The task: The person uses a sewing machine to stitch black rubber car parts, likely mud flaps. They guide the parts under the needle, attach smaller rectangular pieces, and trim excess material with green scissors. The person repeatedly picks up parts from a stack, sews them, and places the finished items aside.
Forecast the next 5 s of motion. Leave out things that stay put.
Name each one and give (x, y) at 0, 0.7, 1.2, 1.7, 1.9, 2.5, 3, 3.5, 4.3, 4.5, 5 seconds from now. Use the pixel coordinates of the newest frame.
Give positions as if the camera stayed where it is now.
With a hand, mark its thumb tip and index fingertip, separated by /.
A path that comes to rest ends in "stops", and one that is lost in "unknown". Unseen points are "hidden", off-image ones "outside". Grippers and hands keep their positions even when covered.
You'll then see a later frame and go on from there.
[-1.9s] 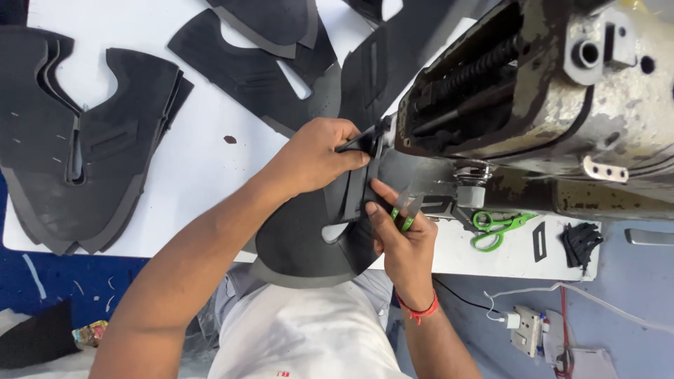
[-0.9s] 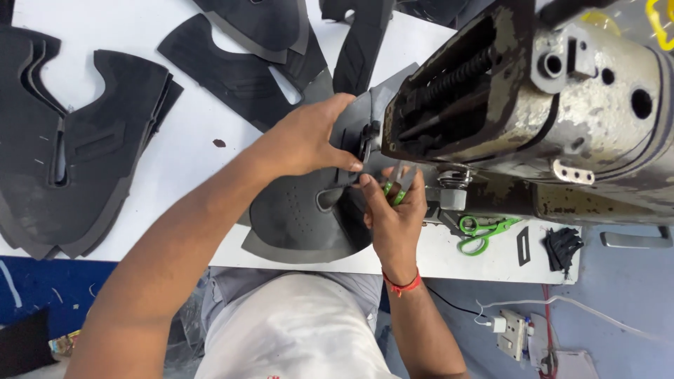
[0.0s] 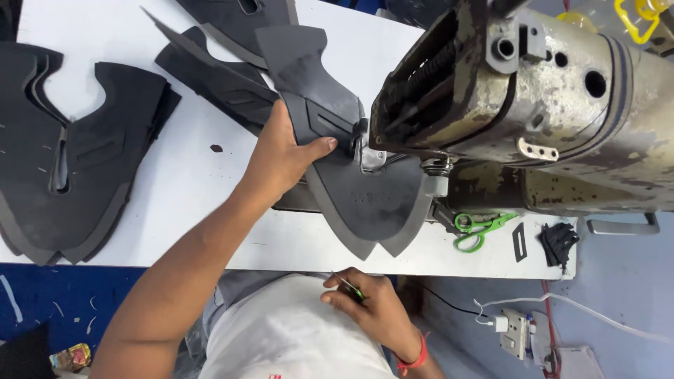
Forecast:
green-handled thread snips: (351, 288) (350, 264) (330, 217) (274, 182) (278, 190) (262, 183) (318, 225) (391, 193) (388, 200) (391, 192) (393, 172)
black V-shaped rubber panel: (353, 168) (355, 170) (353, 166) (353, 166) (353, 166) (353, 166) (362, 171) (344, 186) (348, 182) (348, 176) (340, 148)
black V-shaped rubber panel: (216, 74) (271, 30) (243, 48) (222, 58) (233, 56) (218, 62) (212, 30) stops
small black slotted rectangular piece: (329, 124) (343, 119) (323, 139) (323, 139) (323, 139) (323, 139) (327, 148) (338, 189) (340, 165) (340, 159) (340, 133)
left hand: (335, 142)/(308, 106) (310, 93)/(267, 62) (260, 161)/(267, 138) (253, 179)/(256, 150) (244, 174)/(242, 140) (210, 154)/(200, 121) (337, 122)/(346, 89) (350, 174)/(347, 144) (352, 175)/(344, 132) (352, 172)/(343, 122) (339, 126)/(333, 96)
right hand: (325, 299)/(330, 287) (328, 264)/(331, 264) (319, 221)/(321, 216) (269, 153)/(272, 183) (272, 160)/(268, 179) (250, 181)/(255, 189) (293, 221)/(313, 177) (371, 187)/(376, 163) (365, 197)/(373, 172) (368, 186)/(375, 162) (372, 162)/(377, 160)

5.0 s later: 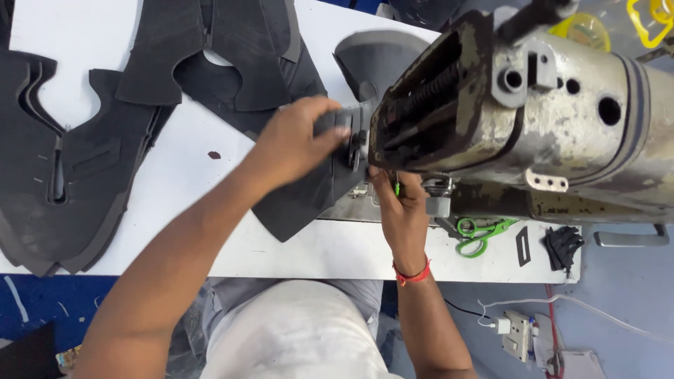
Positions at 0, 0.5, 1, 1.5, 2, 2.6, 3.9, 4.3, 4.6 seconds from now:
green-handled thread snips: (397, 186) (386, 231) (409, 210) (405, 205) (411, 185) hidden (383, 235) (412, 197) (418, 189)
black V-shaped rubber panel: (342, 158) (305, 200) (331, 220) (331, 214) (332, 192) (316, 172) (336, 170) (335, 155) (335, 140)
small black slotted rectangular piece: (342, 142) (346, 188) (361, 196) (358, 185) (361, 155) hidden (358, 195) (359, 175) (359, 145)
left hand: (341, 138)/(335, 106) (366, 312)/(375, 312) (343, 205)/(329, 160) (340, 191)/(330, 146) (344, 157)/(335, 115) (365, 130)/(385, 96) (335, 206)/(323, 148) (339, 177)/(328, 118) (338, 158)/(335, 99)
right hand: (376, 175)/(381, 173) (360, 224)/(380, 184) (385, 207)/(393, 182) (381, 200)/(392, 175) (389, 175)/(388, 170) (410, 160)/(420, 144) (358, 225)/(376, 197) (391, 182)/(391, 183) (397, 174)/(391, 184)

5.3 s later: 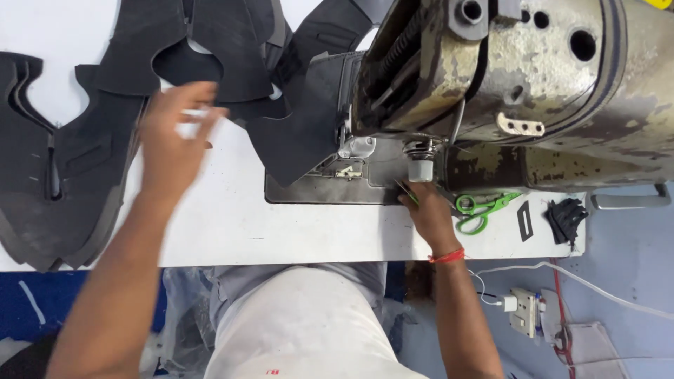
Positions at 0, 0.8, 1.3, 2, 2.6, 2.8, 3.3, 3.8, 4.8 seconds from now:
green-handled thread snips: (409, 194) (412, 207) (460, 261) (400, 254) (424, 242) (401, 247) (376, 240) (358, 224) (374, 174)
black V-shaped rubber panel: (54, 166) (15, 167) (268, 246) (336, 254) (331, 248) (333, 247) (319, 243) (301, 217) (305, 179)
small black slotted rectangular piece: hidden (386, 183) (438, 238) (359, 232) (346, 228) (348, 225) (331, 216) (308, 196) (316, 150)
left hand: (222, 114)/(211, 88) (13, 196)/outside (244, 265)/(237, 248) (348, 224)/(353, 196) (343, 221)/(345, 204) (344, 220)/(346, 202) (340, 198)/(331, 185) (325, 175)/(316, 177) (345, 149)/(325, 97)
right hand: (402, 198)/(407, 182) (391, 202)/(398, 193) (430, 245)/(434, 238) (373, 250)/(381, 229) (402, 236)/(399, 221) (380, 242)/(376, 225) (351, 241)/(352, 217) (329, 224)/(334, 198) (344, 172)/(359, 170)

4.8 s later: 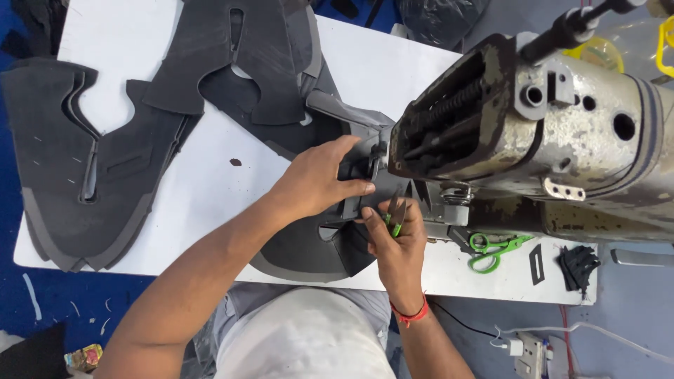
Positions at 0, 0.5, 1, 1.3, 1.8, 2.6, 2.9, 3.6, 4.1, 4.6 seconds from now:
green-handled thread snips: (396, 216) (397, 198) (452, 306) (353, 299) (350, 285) hidden hidden hidden hidden (281, 266)
black V-shaped rubber panel: (342, 114) (342, 114) (342, 114) (342, 114) (362, 91) (294, 82) (297, 45) (228, 120) (225, 122) (213, 89)
black V-shaped rubber panel: (332, 216) (333, 199) (364, 185) (365, 181) (361, 184) (363, 193) stops
small black slotted rectangular piece: (356, 200) (364, 156) (356, 147) (360, 153) (349, 150) (334, 180) stops
left hand: (371, 189)/(354, 137) (361, 180)/(363, 125) (350, 176)/(333, 141) (351, 165)/(330, 134) (325, 154)/(307, 126) (325, 130)/(320, 105) (321, 102)/(339, 97) (280, 184)/(272, 176) (276, 189)/(267, 181) (204, 121)/(161, 77)
right hand: (368, 211)/(382, 210) (373, 187)/(386, 185) (418, 284)/(423, 276) (334, 309)/(339, 298) (330, 291)/(334, 280) (344, 260)/(340, 262) (356, 266)/(353, 273) (291, 196)/(286, 205) (278, 188)/(276, 204) (260, 277)/(264, 237)

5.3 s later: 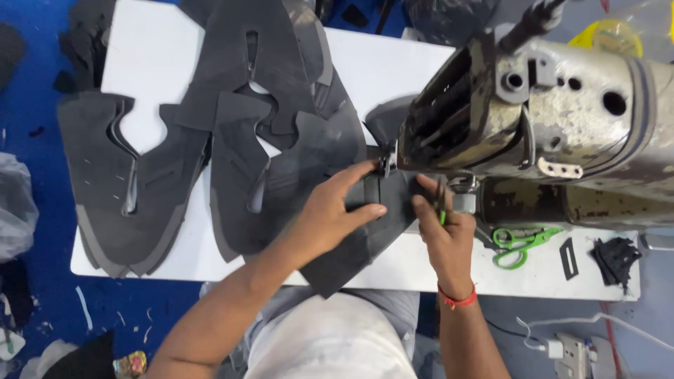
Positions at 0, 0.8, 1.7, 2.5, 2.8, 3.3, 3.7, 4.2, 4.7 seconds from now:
green-handled thread snips: (440, 205) (421, 214) (428, 191) (428, 213) (435, 205) (432, 204) (433, 194) (438, 176) hidden
black V-shaped rubber panel: (379, 205) (376, 202) (365, 167) (351, 192) (360, 220) (357, 217) (359, 203) (354, 180) (381, 158)
small black slotted rectangular piece: (372, 195) (368, 190) (371, 146) (385, 190) (388, 194) (385, 190) (387, 174) (389, 143) (392, 163)
left hand: (381, 209)/(372, 160) (378, 196)/(371, 160) (375, 167)/(377, 116) (366, 188)/(359, 151) (374, 201)/(365, 161) (369, 189)/(368, 154) (370, 169)/(370, 134) (382, 133)/(395, 104) (378, 114)/(387, 98)
right hand: (419, 200)/(418, 180) (396, 211)/(403, 186) (404, 184)/(411, 179) (405, 215)/(410, 187) (411, 204)/(415, 180) (407, 202)/(415, 178) (411, 184)/(412, 180) (420, 163)/(415, 160) (434, 177)/(444, 165)

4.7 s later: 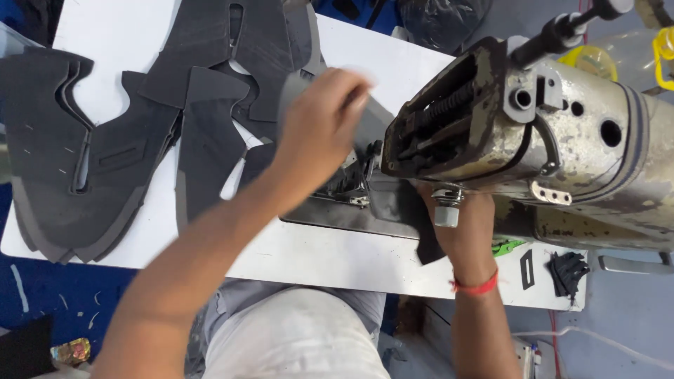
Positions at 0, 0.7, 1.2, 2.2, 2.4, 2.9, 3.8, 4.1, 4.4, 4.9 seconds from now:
green-handled thread snips: hidden hidden (385, 241) (419, 188) (421, 184) (370, 267) (363, 276) (364, 273) (366, 274) (378, 274)
black V-shaped rubber panel: (363, 158) (355, 164) (346, 172) (354, 147) (353, 140) (330, 152) stops
black V-shaped rubber panel: hidden hidden hidden hidden hidden hidden (281, 53) (293, 33) (302, 42) hidden
small black slotted rectangular piece: (375, 166) (379, 194) (369, 200) (371, 159) (373, 142) hidden hidden hidden hidden hidden
left hand: (363, 114)/(373, 98) (362, 195)/(351, 179) (352, 199)/(344, 157) (356, 153)/(355, 103) (356, 142)/(348, 91) (238, 259)/(187, 237) (279, 150)/(276, 139) (283, 98)/(259, 59) (269, 176)/(254, 147) (264, 263)/(249, 237)
right hand: (416, 182)/(426, 170) (408, 201)/(425, 190) (365, 231)/(383, 199) (401, 174)/(397, 185) (406, 171)/(401, 190) (362, 262)/(365, 252) (357, 271)/(362, 259) (360, 269)/(365, 258) (362, 272)/(366, 259) (374, 265)/(374, 256)

